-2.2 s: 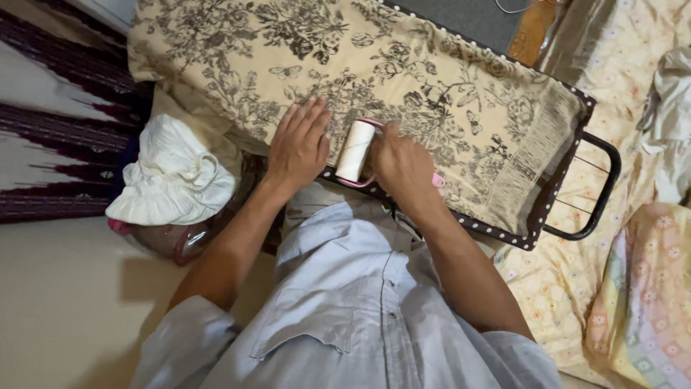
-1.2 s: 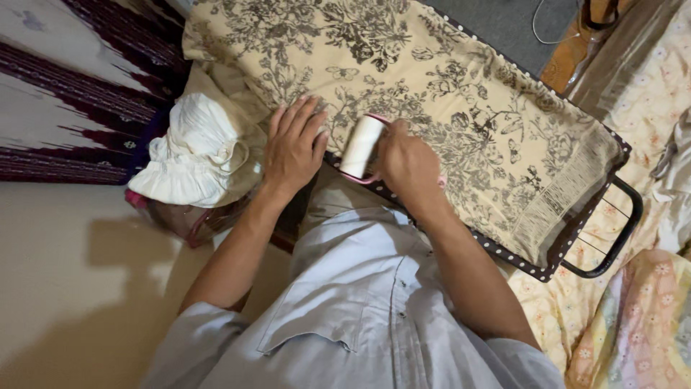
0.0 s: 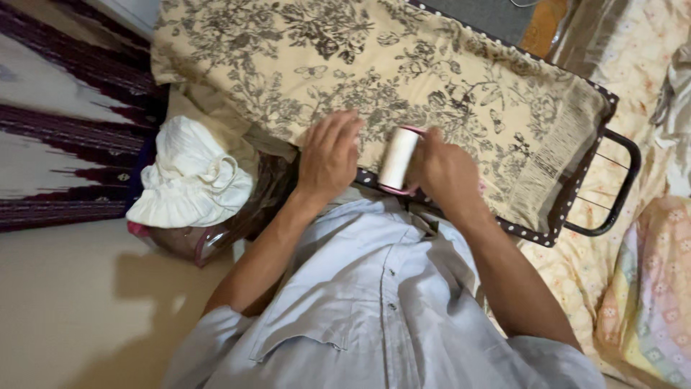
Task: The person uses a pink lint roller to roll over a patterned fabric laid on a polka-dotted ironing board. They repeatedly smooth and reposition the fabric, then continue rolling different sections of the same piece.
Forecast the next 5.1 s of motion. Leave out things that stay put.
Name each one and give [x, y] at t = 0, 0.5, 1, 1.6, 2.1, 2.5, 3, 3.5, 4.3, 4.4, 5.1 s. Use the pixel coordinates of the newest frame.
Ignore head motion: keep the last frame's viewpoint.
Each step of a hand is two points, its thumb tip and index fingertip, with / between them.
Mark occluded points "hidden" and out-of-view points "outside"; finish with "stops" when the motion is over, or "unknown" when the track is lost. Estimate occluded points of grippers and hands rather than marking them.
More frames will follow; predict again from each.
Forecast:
pink lint roller: [405, 161] [436, 172] [515, 207] [505, 208] [582, 242] [618, 217] [560, 183] [597, 203] [562, 183] [561, 182] [453, 133]
left hand: [354, 139]/[360, 119] [410, 153]/[419, 123] [436, 166]/[432, 132] [513, 188]/[530, 163] [526, 230]/[549, 196] [538, 236]/[556, 200] [519, 194]/[528, 150] [510, 191]/[511, 140] [462, 162]/[463, 117] [448, 157]/[447, 114] [387, 128]/[373, 83]
right hand: [421, 146]/[425, 151] [460, 150]/[460, 161] [537, 194]/[542, 194] [525, 192]/[529, 192] [608, 233]/[611, 230] [650, 208]/[651, 214] [585, 171]/[593, 168] [625, 191]/[626, 191] [585, 167]/[590, 164] [584, 169]/[590, 166] [474, 114]/[478, 118]

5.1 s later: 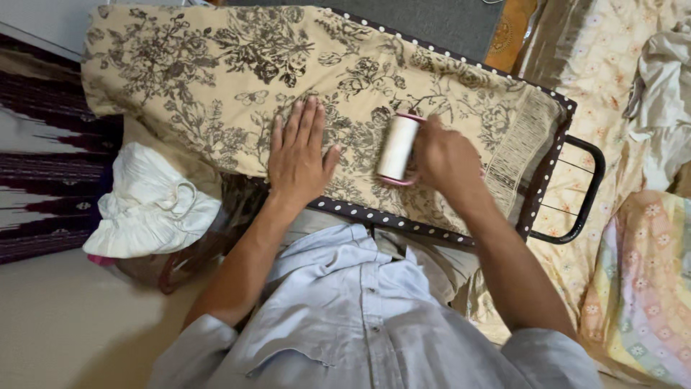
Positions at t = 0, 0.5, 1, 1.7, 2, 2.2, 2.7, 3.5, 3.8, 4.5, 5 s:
pink lint roller: [404, 150] [405, 148] [353, 135] [329, 125] [362, 133] [430, 152] [360, 135] [470, 174] [420, 155] [495, 178] [489, 172]
left hand: [336, 150]/[318, 106] [305, 128]/[287, 93] [287, 130]/[287, 98] [283, 126]/[287, 104] [316, 130]/[300, 102] [324, 130]/[304, 96] [317, 135]/[302, 101] [417, 161]/[425, 130] [391, 153]/[390, 127] [414, 165]/[407, 125] [440, 167]/[443, 132]
right hand: [421, 131]/[428, 133] [421, 132]/[432, 127] [366, 120]/[380, 112] [345, 106]/[358, 97] [379, 111]/[389, 113] [445, 133]/[456, 132] [378, 112]/[385, 117] [492, 160]/[498, 157] [440, 134]/[448, 137] [527, 179]/[534, 189] [513, 175]/[527, 184]

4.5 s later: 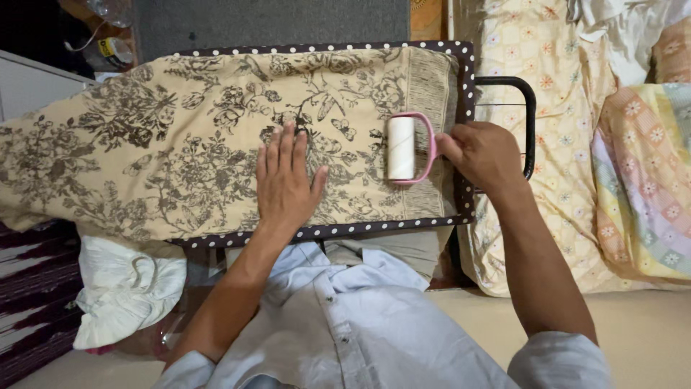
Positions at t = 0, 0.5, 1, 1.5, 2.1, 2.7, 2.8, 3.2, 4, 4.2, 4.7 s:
pink lint roller: [411, 148] [399, 146] [477, 141] [482, 136] [513, 122] [394, 109] [403, 109] [393, 101] [314, 99] [273, 103] [245, 103]
left hand: [324, 168]/[300, 133] [349, 159]/[337, 126] [418, 163]/[405, 123] [424, 159]/[408, 121] [425, 159]/[410, 121] [344, 137]/[319, 101] [321, 135]/[292, 100] [257, 126]/[223, 96] [191, 127]/[158, 97] [185, 130]/[156, 101] [166, 132]/[149, 109]
right hand: [438, 138]/[453, 144] [420, 141]/[442, 143] [506, 134]/[517, 139] [511, 130]/[521, 135] [550, 112]/[557, 125] [422, 98]/[438, 107] [431, 96]/[447, 105] [422, 89]/[431, 94] [330, 86]/[346, 96] [288, 90]/[311, 101] [257, 91]/[281, 98]

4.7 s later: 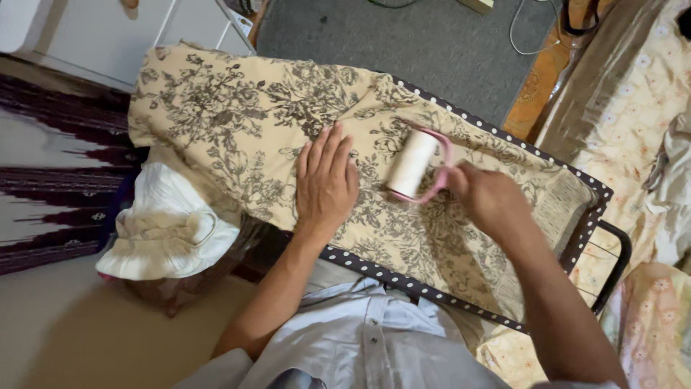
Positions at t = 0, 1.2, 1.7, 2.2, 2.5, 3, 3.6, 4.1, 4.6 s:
pink lint roller: [421, 166] [442, 174] [389, 147] [475, 186] [443, 174] [574, 236] [559, 231] [623, 267] [601, 248]
left hand: [349, 163]/[347, 136] [353, 161]/[348, 139] [348, 160]/[335, 131] [378, 178]/[365, 142] [435, 191]/[441, 165] [504, 232]/[514, 205] [517, 237]/[527, 206] [554, 262]/[561, 227] [545, 249]/[554, 215]
right hand: [448, 171]/[452, 177] [471, 175]/[478, 190] [420, 149]/[426, 160] [510, 195]/[518, 193] [469, 179]/[484, 174] [609, 245]/[629, 240] [591, 238]/[606, 226] [659, 274]/[676, 261] [636, 255]/[650, 239]

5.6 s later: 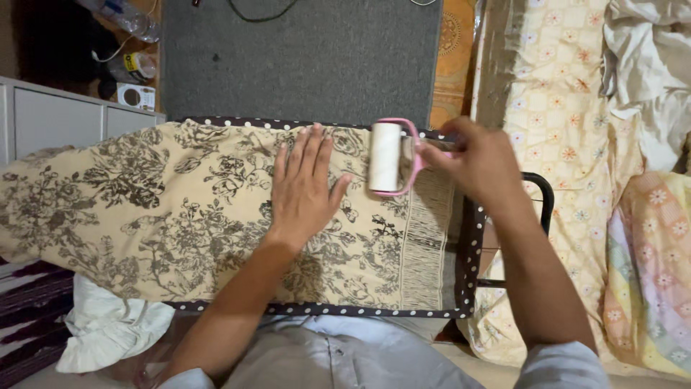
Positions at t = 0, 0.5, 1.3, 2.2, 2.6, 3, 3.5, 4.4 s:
pink lint roller: [395, 158] [399, 150] [351, 146] [281, 137] [210, 136] [290, 135] [203, 137] [260, 147]
beige floral fabric: [205, 212] [213, 210] [228, 207] [218, 211] stops
left hand: [349, 176]/[327, 136] [266, 139]/[255, 118] [206, 121]/[197, 117] [185, 172]/[164, 139] [173, 171]/[160, 138] [176, 170]/[152, 137] [174, 173]/[156, 141] [238, 182]/[221, 144]
right hand: [420, 151]/[442, 136] [427, 143]/[448, 122] [375, 140]/[393, 124] [302, 127]/[317, 111] [230, 128]/[248, 117] [307, 127]/[323, 102] [220, 128]/[240, 107] [283, 140]/[301, 113]

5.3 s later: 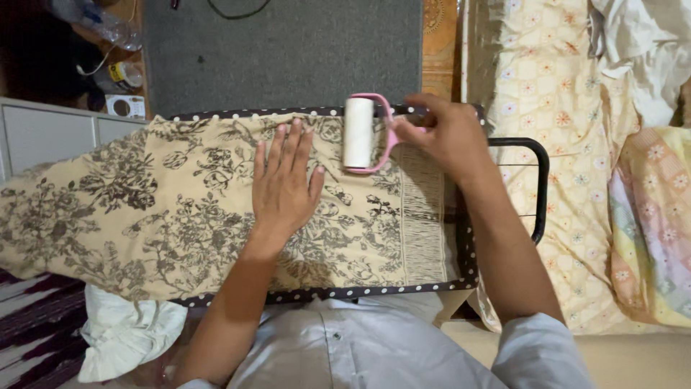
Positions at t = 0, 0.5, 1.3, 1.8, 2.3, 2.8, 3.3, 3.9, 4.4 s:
pink lint roller: [369, 133] [413, 139] [466, 176] [366, 197] [388, 190] [306, 187] [310, 185] [281, 190] [228, 184]
left hand: [320, 168]/[307, 130] [368, 173]/[361, 139] [374, 183]/[362, 148] [311, 226]/[288, 190] [262, 222]/[231, 189] [235, 213]/[213, 186] [229, 210]/[206, 185] [177, 214]/[162, 195] [162, 223]/[154, 201]
right hand: [395, 125]/[405, 99] [442, 134]/[456, 106] [500, 173]/[514, 144] [390, 193]/[400, 167] [410, 188]/[424, 162] [323, 184]/[335, 161] [330, 182]/[342, 152] [298, 186]/[312, 154] [246, 183]/[262, 161]

